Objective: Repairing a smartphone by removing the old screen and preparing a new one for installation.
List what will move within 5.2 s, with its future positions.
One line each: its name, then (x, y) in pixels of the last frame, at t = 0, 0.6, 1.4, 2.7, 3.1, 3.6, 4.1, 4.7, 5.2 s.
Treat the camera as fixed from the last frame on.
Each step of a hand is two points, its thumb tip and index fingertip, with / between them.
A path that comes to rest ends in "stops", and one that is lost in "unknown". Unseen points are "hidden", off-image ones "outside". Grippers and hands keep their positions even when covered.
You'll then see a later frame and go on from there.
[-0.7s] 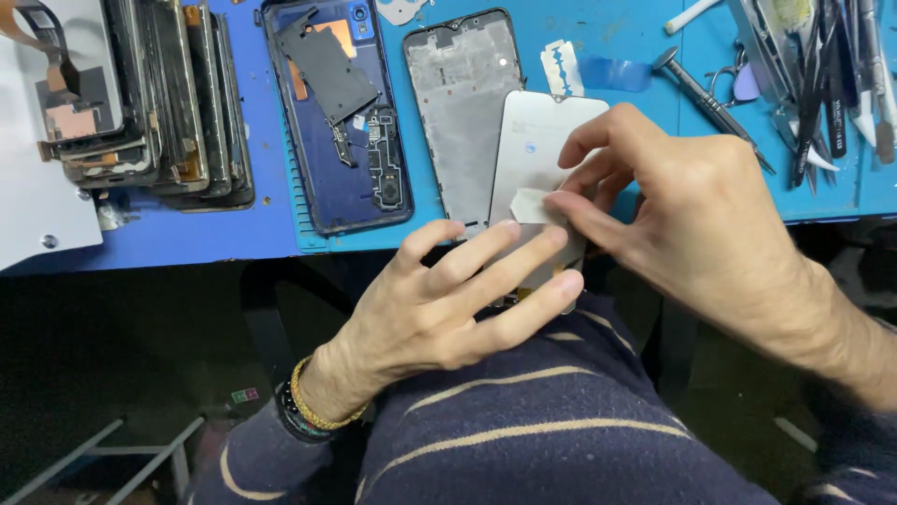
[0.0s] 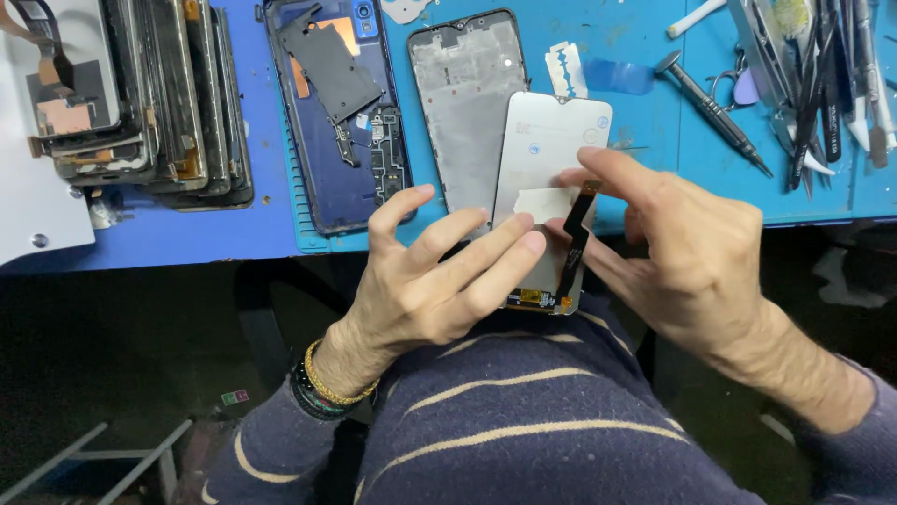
silver-backed phone screen with flex cable: (551, 201) (544, 202) (551, 205) (535, 210) (529, 206) (519, 204) stops
orange ballpoint pen: hidden hidden hidden (706, 127) (684, 124) (666, 198) (660, 210) (662, 203) (663, 194)
left hand: (497, 266)/(532, 236) (503, 249)/(527, 227) (513, 239)/(528, 224) (502, 252)/(507, 242) (522, 298)/(581, 296) (524, 305)/(572, 294) (520, 307)/(565, 290) (526, 303)/(578, 296) (523, 304)/(576, 297)
right hand: (574, 222)/(588, 162) (615, 221)/(644, 161) outside (649, 188)/(650, 180) (624, 160)/(641, 135) (555, 211)/(581, 192) (550, 212)/(568, 195) (558, 208)/(581, 194) (562, 202)/(586, 189)

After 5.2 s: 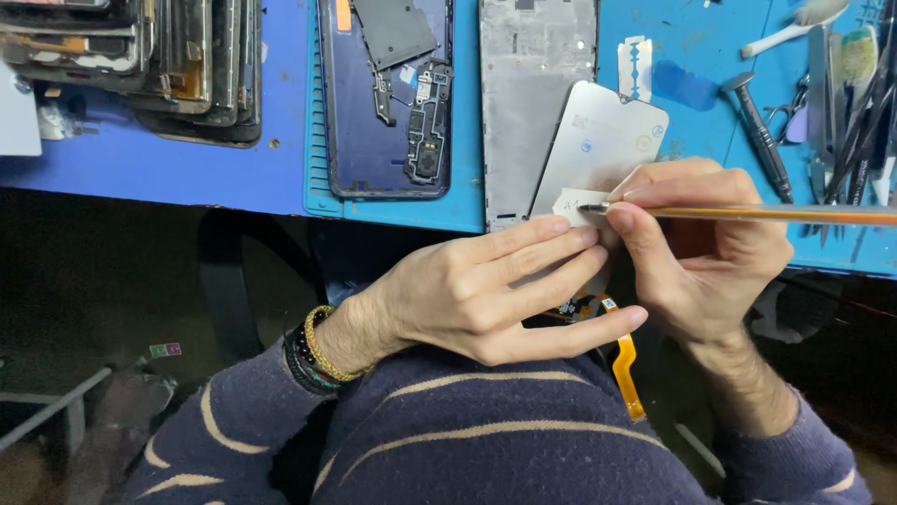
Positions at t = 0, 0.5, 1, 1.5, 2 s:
silver-backed phone screen with flex cable: (586, 194) (586, 193) (594, 186) (606, 186) (660, 181)
orange ballpoint pen: (740, 213) (744, 206) (896, 80) (828, 38) outside
left hand: (563, 302)/(633, 305) (561, 303)/(639, 305) (573, 304)/(633, 293) (573, 289)/(635, 272) (564, 298)/(626, 280)
right hand: (621, 201)/(654, 191) (637, 198)/(667, 194) (763, 154)/(810, 130) (666, 155)/(745, 121) (733, 141)/(821, 129)

